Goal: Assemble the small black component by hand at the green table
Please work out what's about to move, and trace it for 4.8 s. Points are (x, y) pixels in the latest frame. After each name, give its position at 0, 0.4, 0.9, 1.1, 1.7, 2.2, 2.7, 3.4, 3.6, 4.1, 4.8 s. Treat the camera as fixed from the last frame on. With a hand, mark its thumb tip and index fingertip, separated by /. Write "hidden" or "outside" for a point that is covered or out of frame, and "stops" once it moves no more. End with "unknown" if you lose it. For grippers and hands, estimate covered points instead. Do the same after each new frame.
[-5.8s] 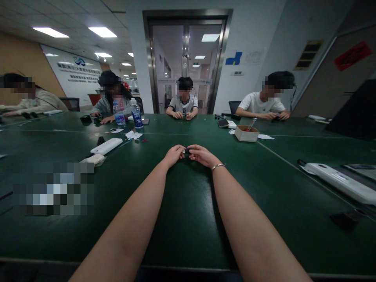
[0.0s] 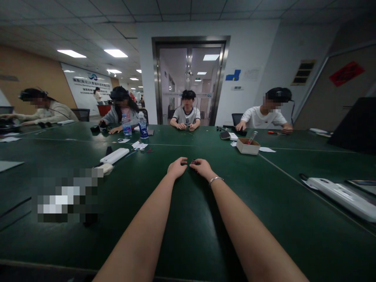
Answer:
left hand: (186, 166)/(187, 160) (191, 165)/(196, 159) (190, 162)/(191, 161) (190, 164)/(190, 163) (189, 162)/(189, 162) (189, 159)/(188, 165) (189, 158)/(188, 167) (192, 164)/(190, 162) (191, 161)/(190, 164) (189, 157)/(191, 166) (191, 161)/(190, 164)
right hand: (190, 167)/(192, 166) (190, 167)/(188, 165) (189, 166)/(190, 165) (189, 167)/(190, 164) (194, 163)/(194, 160) (194, 164)/(195, 160) (194, 164)/(194, 160) (195, 161)/(195, 161) stops

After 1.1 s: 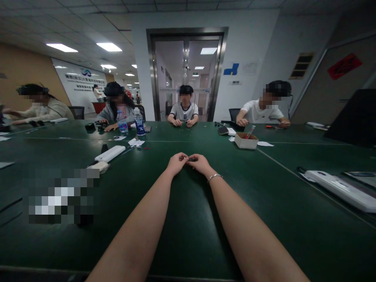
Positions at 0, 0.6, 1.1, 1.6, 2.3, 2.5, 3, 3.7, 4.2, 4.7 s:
right hand: (187, 163)/(187, 160) (192, 159)/(192, 156) (192, 160)/(192, 155) (192, 160)/(192, 155) (193, 157)/(192, 157) (193, 157)/(193, 156) (193, 157)/(193, 156) (192, 157)/(193, 156) (193, 157)/(193, 157) (191, 160)/(191, 156)

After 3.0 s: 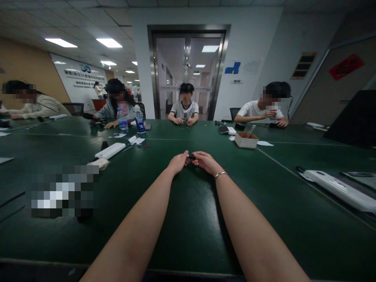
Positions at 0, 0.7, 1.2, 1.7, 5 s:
left hand: (187, 151)/(189, 160) (189, 155)/(188, 157) (188, 156)/(187, 156) (189, 154)/(186, 157) (189, 159)/(189, 158)
right hand: (193, 155)/(193, 154) (193, 155)/(194, 155) (193, 155)/(194, 155) (191, 158)/(192, 154) outside

